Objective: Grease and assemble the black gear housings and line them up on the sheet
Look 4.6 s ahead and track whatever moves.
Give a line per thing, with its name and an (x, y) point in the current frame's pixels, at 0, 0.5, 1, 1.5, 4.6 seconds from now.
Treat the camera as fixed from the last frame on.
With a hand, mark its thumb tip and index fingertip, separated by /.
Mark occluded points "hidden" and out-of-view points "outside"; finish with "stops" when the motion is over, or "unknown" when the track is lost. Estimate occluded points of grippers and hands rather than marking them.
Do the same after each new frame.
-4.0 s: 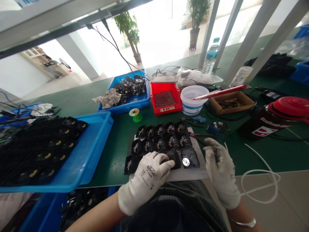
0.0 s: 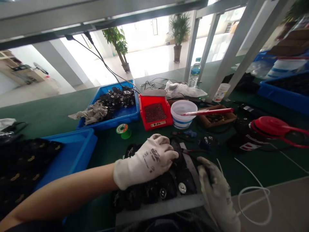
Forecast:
black housing cover with metal disc: (176, 153) (178, 157) (178, 158) (180, 159) (176, 161)
left hand: (174, 158)/(176, 157) (177, 169)/(176, 166) (178, 169)/(178, 165) (180, 170)/(181, 167) (122, 105)/(121, 103)
right hand: (201, 167)/(199, 160) (202, 168)/(199, 161) (202, 168)/(198, 161) (198, 168)/(193, 162) (200, 170)/(193, 162)

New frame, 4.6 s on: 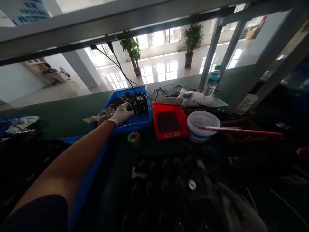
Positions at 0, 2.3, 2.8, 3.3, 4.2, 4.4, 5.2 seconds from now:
black housing cover with metal disc: (129, 108) (177, 186) stops
black housing cover with metal disc: hidden hidden (135, 117) (140, 106) (189, 158) stops
left hand: (135, 111)/(134, 109) (129, 121)/(126, 118) (137, 120)/(135, 117) (144, 110)/(144, 105) (187, 165)/(189, 159) (188, 164)/(189, 161) (193, 166)/(191, 161)

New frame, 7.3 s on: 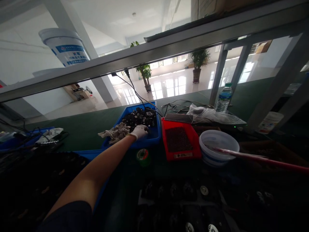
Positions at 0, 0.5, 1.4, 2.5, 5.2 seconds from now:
black housing cover with metal disc: (147, 130) (148, 130) (184, 186) (184, 183) (189, 189)
left hand: (149, 132)/(148, 131) (154, 136)/(153, 132) (183, 193)/(183, 188) (183, 189)/(184, 184) (154, 129)/(153, 126)

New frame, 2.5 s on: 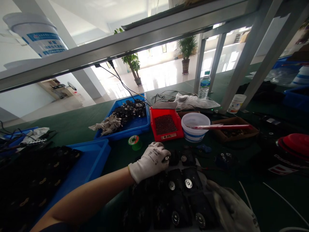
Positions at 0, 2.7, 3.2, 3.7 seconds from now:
black housing cover with metal disc: hidden (135, 112) (136, 113) (155, 162)
left hand: (169, 161)/(169, 157) (144, 119)/(143, 116) (142, 118)/(142, 116) (155, 164)/(158, 159)

